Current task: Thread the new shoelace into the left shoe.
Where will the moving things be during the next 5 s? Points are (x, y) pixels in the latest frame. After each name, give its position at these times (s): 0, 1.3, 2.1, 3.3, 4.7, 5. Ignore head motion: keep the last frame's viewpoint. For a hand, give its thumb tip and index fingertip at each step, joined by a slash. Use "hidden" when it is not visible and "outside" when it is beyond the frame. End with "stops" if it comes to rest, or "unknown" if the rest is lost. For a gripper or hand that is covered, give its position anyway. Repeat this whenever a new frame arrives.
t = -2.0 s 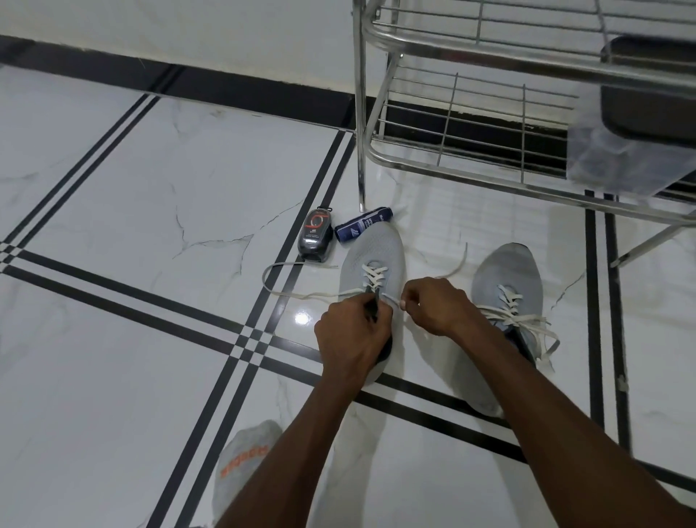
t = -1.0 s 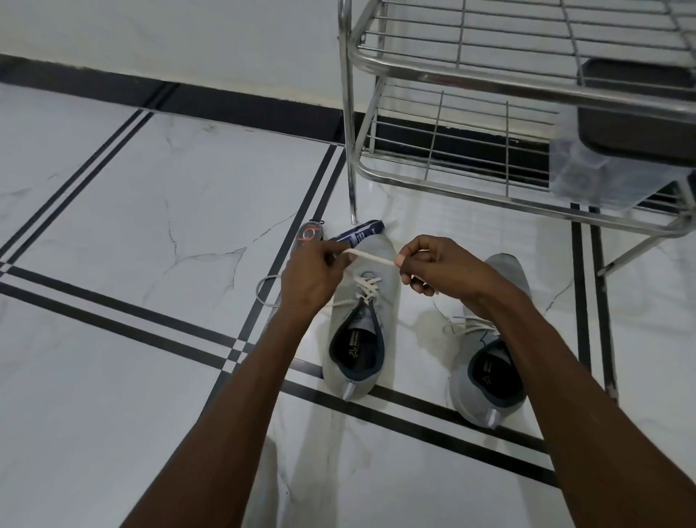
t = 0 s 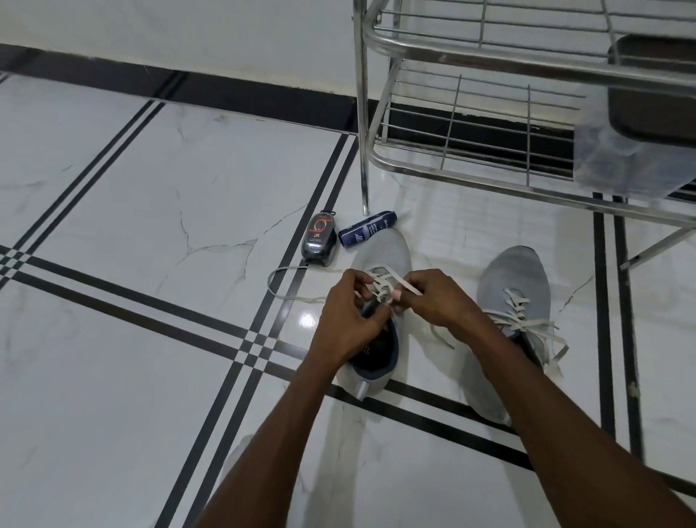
white shoelace: (383, 283) (378, 273) (360, 271) (357, 277) (366, 281) (360, 287)
left hand: (390, 304)/(373, 283) (379, 252)/(374, 252) (380, 307)/(364, 294) (349, 300)/(350, 293) (334, 292)/(341, 296) (297, 291)/(282, 285)
right hand: (392, 292)/(394, 301) (408, 252)/(403, 269) (371, 276)/(369, 278) (366, 290)/(359, 292) (359, 308)/(363, 306) (363, 308)/(366, 303)

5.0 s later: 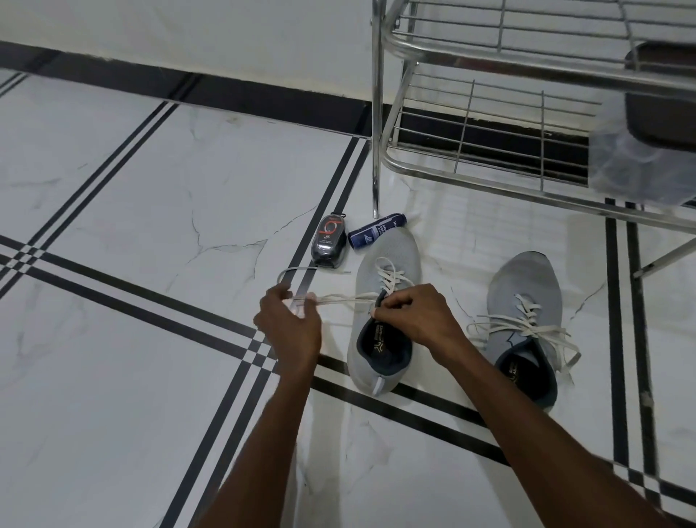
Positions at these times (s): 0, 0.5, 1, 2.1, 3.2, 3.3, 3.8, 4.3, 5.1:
white shoelace: (370, 290) (373, 288) (373, 287) (387, 282) (360, 274) (342, 281) (351, 285) (387, 279) (385, 276)
left hand: (307, 293)/(292, 286) (332, 278)/(336, 284) (346, 308)/(337, 319) (366, 288)/(367, 288) (295, 264)/(298, 289) (308, 268)/(309, 290) (333, 253)/(332, 258) (383, 285)/(383, 282) (392, 302)/(390, 298)
right hand: (373, 311)/(376, 306) (372, 309)/(374, 304) (376, 308)/(379, 304) (399, 272)/(396, 273) (386, 243)/(373, 224) (347, 268)/(338, 235) (359, 275)/(354, 262) (396, 301)/(399, 305) (401, 299)/(400, 300)

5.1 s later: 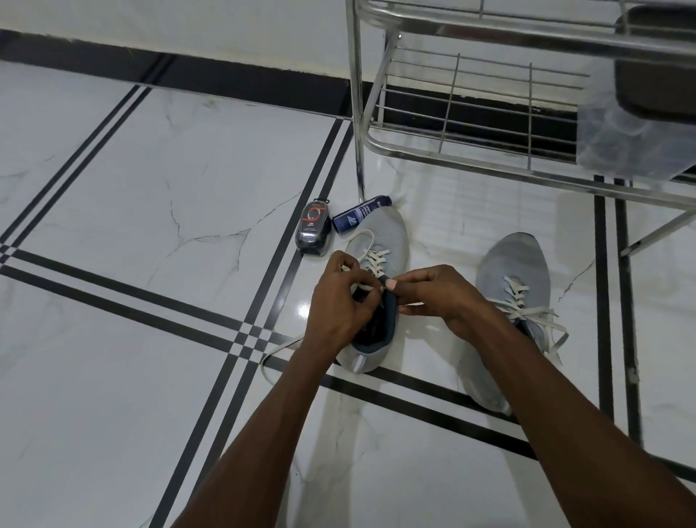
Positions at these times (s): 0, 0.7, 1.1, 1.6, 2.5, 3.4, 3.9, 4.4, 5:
white shoelace: (372, 263) (371, 270) (373, 271) (372, 270) (370, 266) (349, 232) (367, 257) (366, 256) (369, 271)
left hand: (380, 289)/(377, 285) (393, 287)/(384, 303) (389, 295)/(384, 312) (382, 291)/(387, 310) (354, 274)/(352, 279) (348, 212)/(359, 216) (351, 218)/(362, 253) (351, 223)/(356, 230) (290, 276)/(300, 280)
right hand: (388, 286)/(388, 287) (393, 287)/(388, 295) (410, 285)/(409, 263) (395, 286)/(393, 271) (381, 275)/(385, 283) (339, 254)/(333, 263) (378, 250)/(374, 251) (375, 235)/(375, 232) (428, 253)/(418, 267)

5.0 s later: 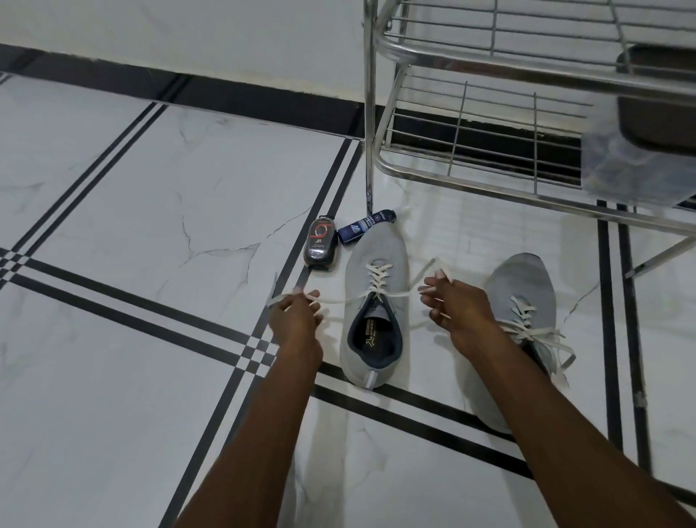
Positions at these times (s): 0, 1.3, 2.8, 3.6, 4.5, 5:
white shoelace: (376, 287) (381, 276) (399, 233) (382, 268) (380, 290) (383, 284)
left hand: (298, 290)/(308, 294) (356, 218)/(374, 226) (394, 53)/(398, 47) (339, 193)/(340, 196) (357, 297)/(353, 307) (365, 249)/(376, 265)
right hand: (435, 272)/(425, 284) (403, 216)/(385, 226) (409, 34)/(400, 29) (431, 192)/(426, 197) (404, 302)/(409, 316) (401, 265)/(387, 258)

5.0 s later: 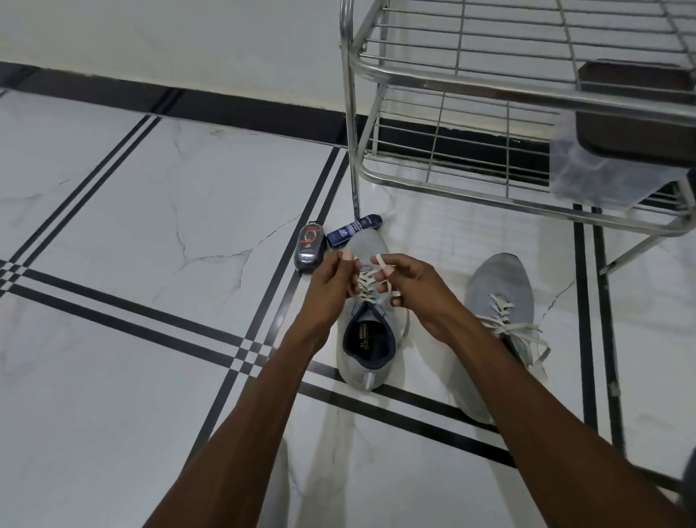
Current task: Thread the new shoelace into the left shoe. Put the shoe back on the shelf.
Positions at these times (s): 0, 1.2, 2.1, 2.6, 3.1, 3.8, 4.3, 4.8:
grey sneaker: (368, 310) (368, 310) (368, 310) (368, 310) (368, 310) (365, 306) (397, 296) (393, 287)
grey sneaker: (498, 332) (498, 332) (498, 332) (498, 332) (498, 332) (488, 336) (464, 316) (446, 320)
white shoelace: (368, 285) (366, 289) (363, 292) (363, 296) (365, 290) (399, 279) stops
left hand: (350, 253)/(362, 268) (358, 279)/(349, 256) (337, 295)/(341, 299) (321, 301)/(325, 307) (351, 291)/(349, 284) (382, 309)/(357, 290) (409, 302)/(387, 278) (388, 317)/(367, 288)
right hand: (384, 267)/(372, 261) (370, 277)/(367, 269) (400, 276)/(408, 281) (416, 292)/(423, 298) (375, 283)/(379, 274) (460, 299)/(496, 282) (433, 315)/(457, 299) (468, 343)/(467, 325)

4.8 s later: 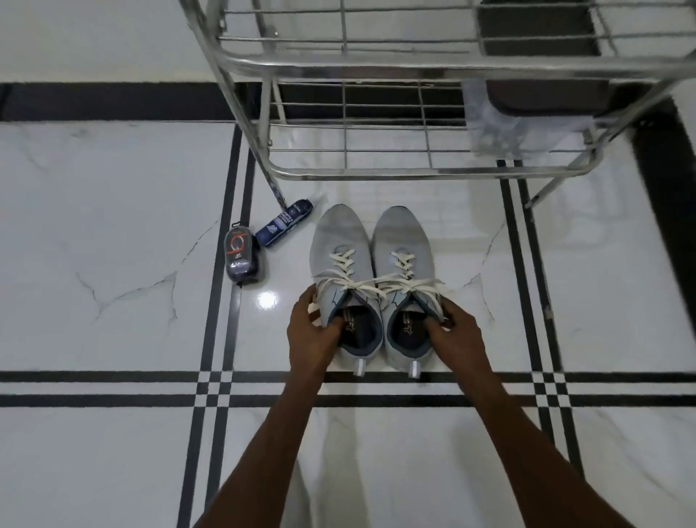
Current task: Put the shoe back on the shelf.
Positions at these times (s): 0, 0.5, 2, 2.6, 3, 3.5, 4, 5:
grey sneaker: (346, 287) (358, 317) outside outside stops
grey sneaker: (405, 288) (433, 325) (418, 93) (523, 71) (523, 71) (523, 71) (523, 71) hidden
grey and orange shoe shine case: (241, 254) (241, 254) (241, 254) (241, 254) (253, 239) (179, 219) outside hidden
blue spray bottle: (285, 222) (285, 222) (285, 222) (285, 222) (300, 214) (262, 241) outside hidden
left hand: (347, 314)/(320, 286) (343, 372)/(312, 307) outside (203, 194)/(203, 192) (270, 238)/(242, 232) (197, 222)/(178, 215) unknown
right hand: (430, 319)/(426, 300) (524, 392)/(501, 360) outside (266, 176)/(270, 178) (265, 198)/(310, 212) (237, 245)/(250, 246) outside unknown

